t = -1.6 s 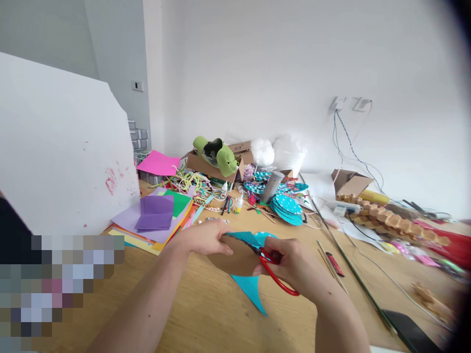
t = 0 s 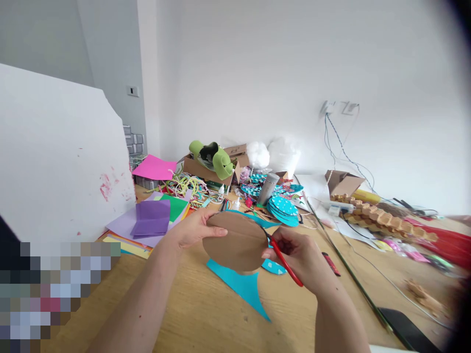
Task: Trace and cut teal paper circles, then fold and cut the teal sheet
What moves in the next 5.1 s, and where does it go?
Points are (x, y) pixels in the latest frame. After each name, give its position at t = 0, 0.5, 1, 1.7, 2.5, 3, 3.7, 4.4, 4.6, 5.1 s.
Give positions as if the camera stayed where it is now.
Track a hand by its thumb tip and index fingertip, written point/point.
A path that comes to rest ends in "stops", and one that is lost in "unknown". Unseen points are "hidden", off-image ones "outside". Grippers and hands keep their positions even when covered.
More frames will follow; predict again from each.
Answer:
red-handled scissors: (280, 255) (279, 258) (279, 262) (276, 264) (272, 265) (269, 266) (264, 265) (262, 265) (275, 256) (228, 321)
cardboard circle with plain teal face: (235, 242) (235, 246) (234, 248) (232, 251) (231, 254) (230, 256) (229, 258) (228, 258) (226, 248) (211, 202)
teal paper offcut with round hole: (240, 283) (239, 284) (234, 285) (230, 283) (228, 285) (228, 286) (227, 286) (227, 285) (235, 279) (235, 279)
left hand: (229, 234)/(234, 223) (230, 238)/(236, 227) (231, 243)/(235, 236) (231, 247)/(233, 242) (228, 250)/(232, 247) (230, 253)/(232, 251) (228, 256)/(227, 256) (227, 255)/(223, 256) (225, 245)/(225, 244) (208, 201)/(206, 193)
right hand: (259, 249)/(279, 254) (258, 253)/(278, 257) (258, 256)/(279, 261) (255, 259)/(276, 263) (252, 258)/(272, 266) (252, 259)/(270, 267) (248, 260)/(267, 266) (249, 259)/(266, 266) (257, 247)/(277, 257) (218, 344)/(229, 316)

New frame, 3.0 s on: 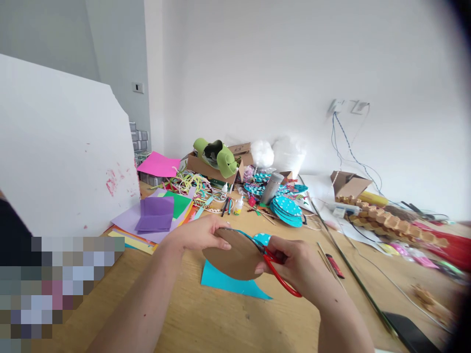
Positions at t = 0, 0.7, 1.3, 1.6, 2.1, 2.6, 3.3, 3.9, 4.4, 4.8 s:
red-handled scissors: (274, 266) (269, 265) (267, 264) (281, 256) (232, 318) (202, 333) stops
cardboard circle with plain teal face: (234, 254) (233, 256) (232, 256) (230, 246) (215, 200) (233, 201) (245, 219) (236, 230) (234, 230) (233, 238)
left hand: (234, 251)/(237, 249) (232, 254)/(231, 254) (231, 253)/(227, 254) (229, 244)/(229, 243) (213, 198)/(211, 190) (221, 208)/(225, 201) (221, 196)/(222, 189) (227, 202)/(226, 207) (258, 236)/(262, 208) (225, 206)/(220, 197)
right hand: (257, 258)/(275, 266) (253, 259)/(271, 266) (254, 257)/(270, 265) (262, 246)/(282, 257) (222, 340)/(232, 313) (233, 242)/(228, 256) (266, 220)/(260, 216) (260, 219)/(260, 233) (257, 218)/(254, 231) (270, 214)/(260, 226)

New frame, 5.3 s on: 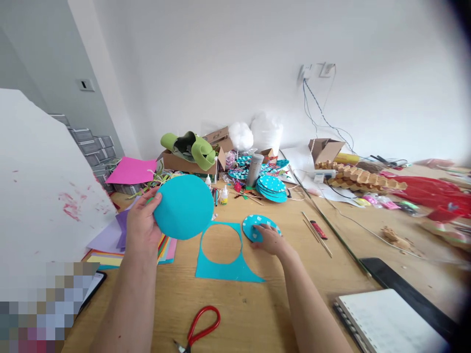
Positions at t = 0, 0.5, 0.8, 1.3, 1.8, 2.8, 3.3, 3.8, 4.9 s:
red-handled scissors: (198, 331) (198, 331) (198, 331) (198, 331) (198, 331) (198, 331) outside (244, 265) (243, 244)
cardboard circle with plain teal face: (184, 207) (175, 201) (178, 200) (180, 198) (170, 210) (187, 280) (187, 272) (194, 294) (187, 300)
teal paper offcut with round hole: (225, 270) (224, 270) (226, 269) (220, 271) (248, 311) (284, 338) (251, 289) stops
left hand: (166, 192)/(159, 189) (153, 191)/(147, 189) (154, 192)/(148, 189) (158, 193)/(151, 187) (150, 198)/(143, 191) (182, 256)/(181, 247) (178, 253)/(179, 245) (184, 261)/(188, 261) (151, 245)/(144, 233)
right hand: (254, 246)/(254, 226) (240, 234)/(242, 232) (240, 242)/(239, 233) (229, 286)/(225, 253) (269, 325)/(260, 298) (298, 352)/(293, 326) outside/(188, 342) (251, 267)/(240, 256) (151, 212)/(155, 210)

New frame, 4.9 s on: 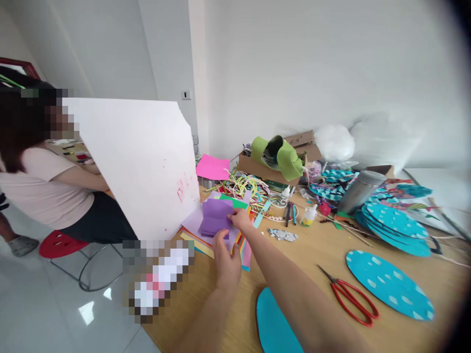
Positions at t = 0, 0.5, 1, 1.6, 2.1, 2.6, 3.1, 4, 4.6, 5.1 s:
folded purple paper: (217, 217) hidden hidden (230, 224) (253, 255) (284, 310) outside outside outside (284, 298)
left hand: (232, 245)/(227, 231) (220, 238)/(210, 227) (219, 237)/(207, 226) (196, 227)/(204, 224) (249, 249)/(247, 242) (246, 245)/(240, 234) outside/(294, 313) outside/(299, 316) outside/(297, 318) (249, 282)/(267, 265)

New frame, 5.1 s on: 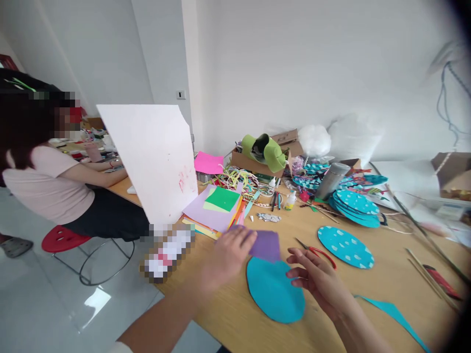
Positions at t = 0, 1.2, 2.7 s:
folded purple paper: (263, 245) (220, 215) (215, 210)
left hand: (240, 245)/(254, 233) (234, 247)/(231, 217) (225, 222)/(229, 215)
right hand: (292, 252)/(290, 254) (239, 217)/(238, 218) (232, 205)/(226, 209)

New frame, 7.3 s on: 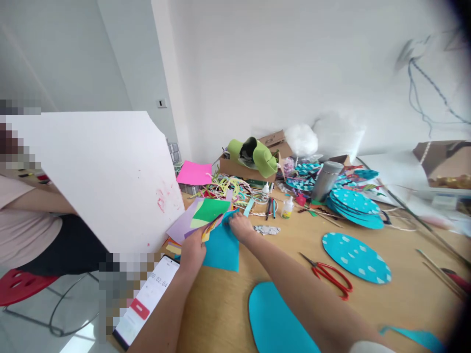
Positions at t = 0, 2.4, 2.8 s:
rectangular teal paper sheet: (222, 246) hidden (227, 230)

